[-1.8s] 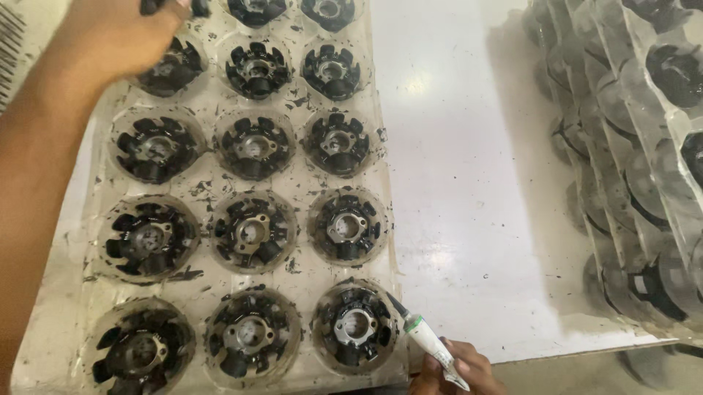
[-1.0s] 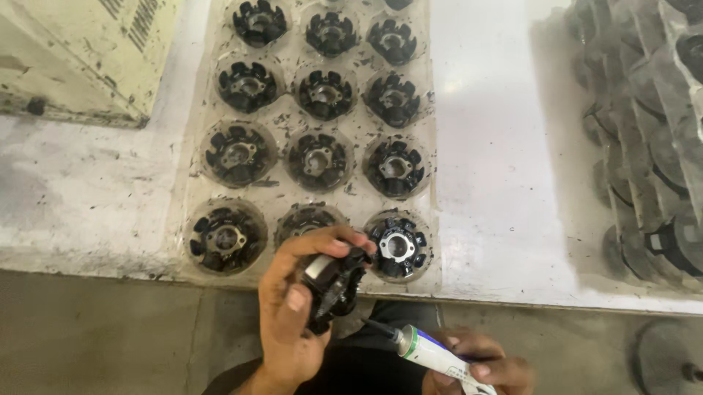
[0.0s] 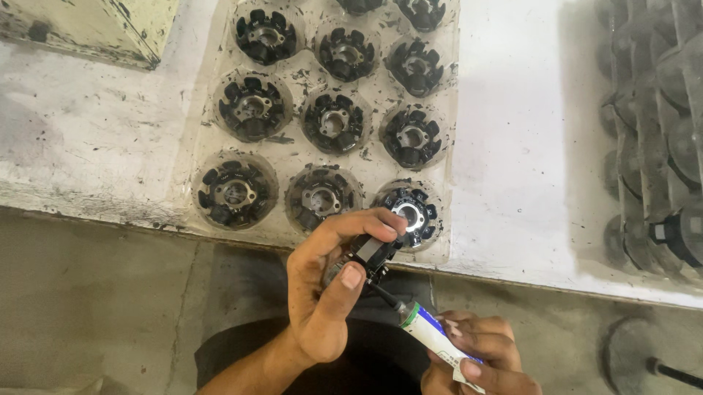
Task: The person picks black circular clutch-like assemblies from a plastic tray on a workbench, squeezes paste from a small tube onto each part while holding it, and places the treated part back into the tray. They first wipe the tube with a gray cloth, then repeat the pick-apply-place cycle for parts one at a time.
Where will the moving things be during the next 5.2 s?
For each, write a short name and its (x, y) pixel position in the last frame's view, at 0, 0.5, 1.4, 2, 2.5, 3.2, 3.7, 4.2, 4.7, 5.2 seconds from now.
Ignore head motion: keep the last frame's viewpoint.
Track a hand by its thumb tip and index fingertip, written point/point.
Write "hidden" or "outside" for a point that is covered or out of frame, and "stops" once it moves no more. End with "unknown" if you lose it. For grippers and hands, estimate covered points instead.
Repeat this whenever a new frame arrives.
white paste tube with black nozzle: (434, 335) (438, 332) (441, 320) (477, 284) (461, 277) (504, 284) (497, 312) (452, 321) (527, 281) (558, 258)
black circular clutch-like assembly: (365, 261) (354, 262) (356, 260) (322, 195) hidden hidden hidden hidden hidden outside
stack of filled plastic trays: (656, 137) (656, 137) (656, 137) (656, 137) (656, 137) (656, 137) outside outside outside outside
clear plastic tray of assemblies: (335, 77) (335, 77) (335, 77) (335, 77) (335, 77) (335, 77) (335, 77) (335, 77) (335, 77) (308, 72)
left hand: (355, 267)/(384, 232) (310, 244)/(355, 213) (314, 231)/(358, 214) (285, 153)/(337, 147) unknown
right hand: (421, 338)/(473, 356) (439, 333)/(488, 354) (445, 327)/(494, 344) (482, 287)/(509, 301) (465, 288)/(492, 286) (507, 296)/(536, 302) (503, 319)/(526, 330) (466, 338)/(482, 335) (524, 296)/(547, 305) (555, 266)/(581, 279)

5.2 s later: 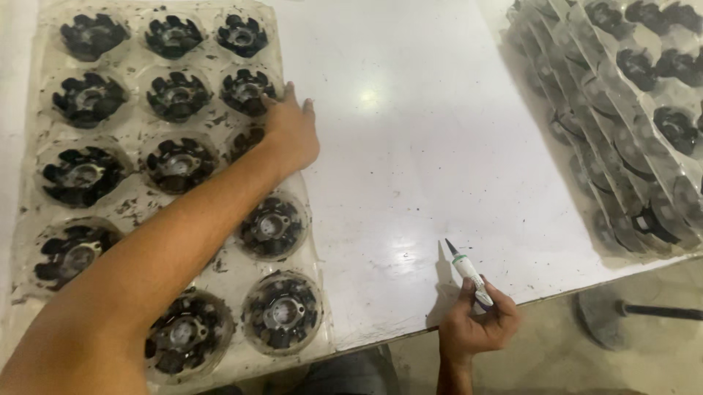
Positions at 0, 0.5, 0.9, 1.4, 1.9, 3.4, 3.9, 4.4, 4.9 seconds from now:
white paste tube with black nozzle: (469, 274) (481, 255) (484, 256) (490, 257) (492, 258) outside outside stops
black circular clutch-like assembly: (174, 36) (174, 36) (174, 36) (174, 36) (174, 36) outside outside outside outside
clear plastic tray of assemblies: (176, 176) (175, 181) (156, 185) (159, 194) stops
left hand: (305, 132)/(304, 96) (297, 137)/(301, 105) (294, 149)/(303, 114) (139, 101)/(143, 85) (171, 62)/(163, 52) outside outside/(244, 392) outside/(241, 371) outside/(217, 351)
right hand: (470, 282)/(493, 289) (483, 261)/(501, 265) (485, 259)/(504, 266) (491, 262)/(510, 269) (494, 260)/(511, 269) outside outside outside outside

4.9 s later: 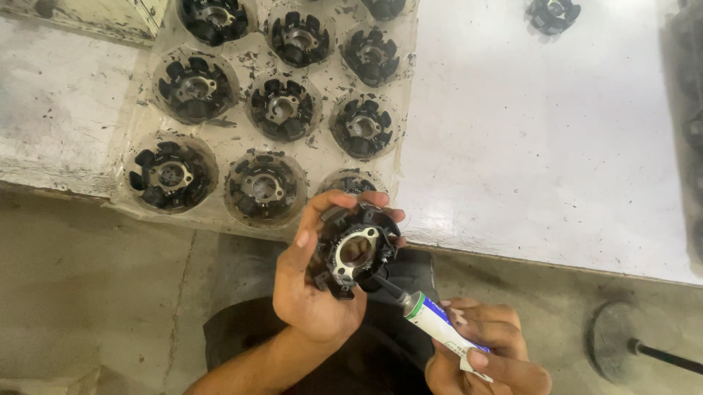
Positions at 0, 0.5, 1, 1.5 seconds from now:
white paste tube with black nozzle: (437, 326) (442, 311) (439, 312) (478, 280)
black circular clutch-like assembly: (355, 250) (364, 246) (366, 243) (320, 67)
left hand: (305, 231)/(351, 199) (318, 224)/(361, 204) (322, 220)/(365, 205) (290, 22)/(320, 31)
right hand: (435, 330)/(486, 348) (440, 308)/(490, 335) (440, 308)/(488, 330) (480, 288)/(510, 299)

